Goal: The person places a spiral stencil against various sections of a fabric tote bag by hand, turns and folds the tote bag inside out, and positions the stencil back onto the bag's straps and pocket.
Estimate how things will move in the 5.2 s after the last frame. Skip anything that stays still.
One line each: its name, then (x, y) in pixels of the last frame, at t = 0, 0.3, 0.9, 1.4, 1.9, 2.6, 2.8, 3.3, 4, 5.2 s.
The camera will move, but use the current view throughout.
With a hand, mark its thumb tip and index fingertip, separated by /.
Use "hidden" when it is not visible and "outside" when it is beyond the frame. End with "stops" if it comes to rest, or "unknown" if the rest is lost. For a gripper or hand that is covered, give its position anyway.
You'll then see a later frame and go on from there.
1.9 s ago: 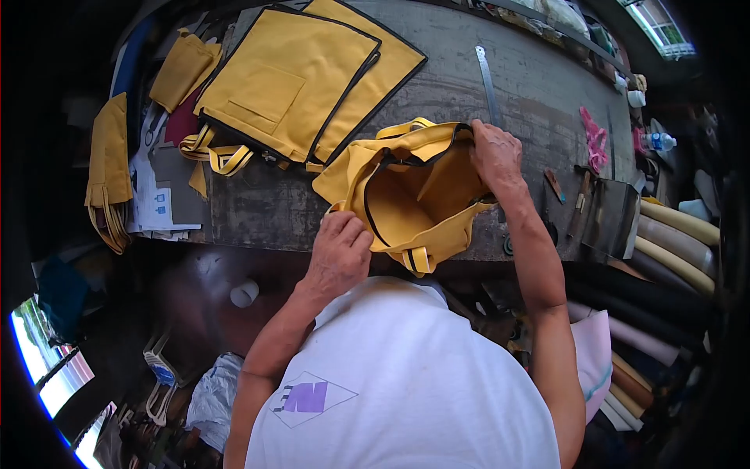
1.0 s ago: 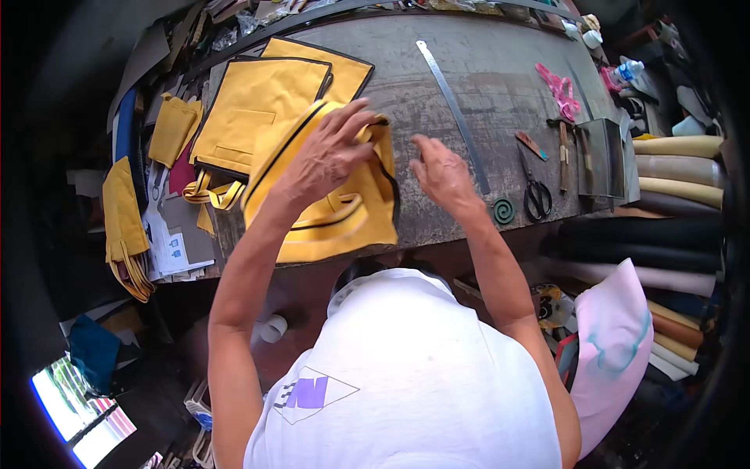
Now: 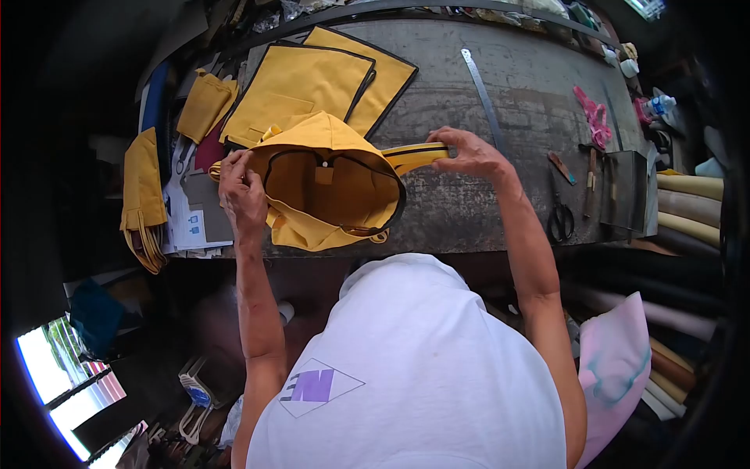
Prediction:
yellow tote bag with striped handles: (322, 184) (358, 167) (358, 166) (356, 165) (358, 169) (366, 168) (377, 162) (360, 172) stops
dark green spiral stencil: (526, 230) (526, 230) (526, 230) (526, 230) (526, 230) (526, 230) (526, 230) (529, 231) (524, 220) (433, 190)
left hand: (246, 171)/(250, 149) (361, 161)/(368, 138) (389, 166)/(393, 141) (413, 160)/(416, 139) (426, 164)/(423, 139) (428, 113)/(414, 101) (495, 118)/(485, 78) (364, 199)/(365, 189) (422, 185)/(419, 186) (416, 190)/(414, 187)
right hand: (435, 163)/(432, 146) (499, 114)/(507, 102) (412, 177)/(411, 162) (413, 168)/(410, 142) (445, 195)/(447, 174) (494, 219)/(498, 208) (533, 237)/(544, 232) (533, 233)/(541, 228) (530, 222)/(534, 218) (437, 189)/(440, 178)

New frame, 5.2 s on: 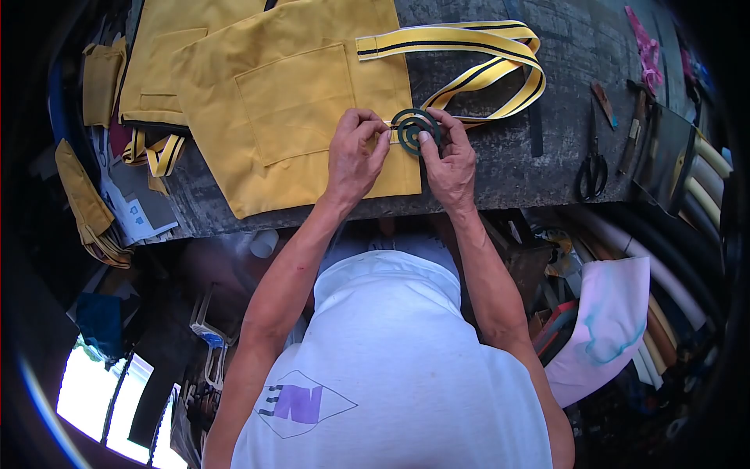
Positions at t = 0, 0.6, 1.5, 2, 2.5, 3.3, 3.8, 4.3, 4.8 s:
dark green spiral stencil: (416, 131) (438, 137) (420, 146) (438, 137) (388, 145) (377, 152) (406, 139) (395, 143) (386, 151)
left hand: (387, 133)/(383, 129) (391, 152)/(396, 137) (388, 150)/(386, 141) (361, 178)/(357, 168) (340, 148)/(341, 143) (355, 167)/(349, 164) (364, 147)/(362, 138) (345, 146)/(343, 142) (348, 199)/(333, 206)
right hand: (422, 135)/(428, 113) (445, 137)/(447, 114) (425, 149)/(429, 125) (444, 137)/(448, 114) (391, 150)/(399, 125) (384, 156)/(390, 131) (417, 142)/(423, 120) (402, 148)/(408, 120) (393, 156)/(395, 131)

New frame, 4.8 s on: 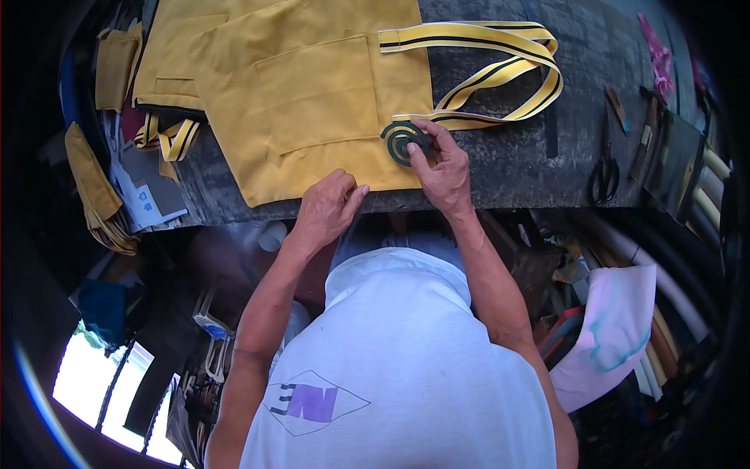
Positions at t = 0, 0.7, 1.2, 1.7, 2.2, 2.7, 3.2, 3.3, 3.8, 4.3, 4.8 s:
dark green spiral stencil: (405, 143) (426, 107) (433, 42) (426, 52) (434, 44) (434, 39) (422, 39) (421, 38) (425, 29) (400, 33) (387, 36)
left hand: (365, 190)/(349, 196) (294, 154)/(285, 146) (397, 52)/(393, 40) (385, 52)/(384, 46) (390, 70)/(386, 65) (393, 29)/(392, 22) (389, 32)/(387, 23) (388, 29)/(387, 22) (346, 40)/(337, 27) (358, 36)/(353, 26) (286, 71)/(278, 49)
right hand: (412, 148)/(415, 123) (432, 110)/(442, 86) (438, 43)/(446, 24) (432, 52)/(438, 35) (440, 45)/(446, 29) (440, 39)/(447, 23) (428, 41)/(435, 22) (427, 42)/(435, 23) (428, 31)/(439, 15) (405, 34)/(411, 16) (388, 38)/(394, 20)

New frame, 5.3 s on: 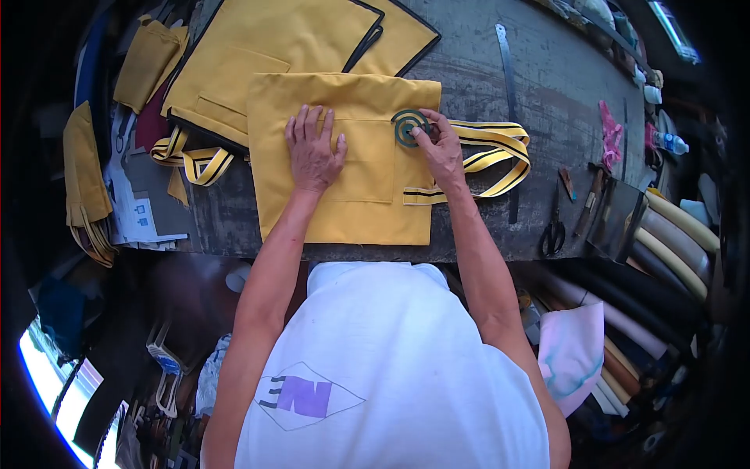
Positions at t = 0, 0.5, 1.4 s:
yellow tote bag with striped handles: (343, 157) (346, 159) (588, 136)
dark green spiral stencil: (410, 128) (547, 239) (516, 282)
left hand: (340, 134)/(331, 109) (348, 99)/(340, 78) (620, 363)/(642, 355)
right hand: (414, 130)/(419, 114) (551, 244)/(553, 238) (520, 285)/(521, 280)

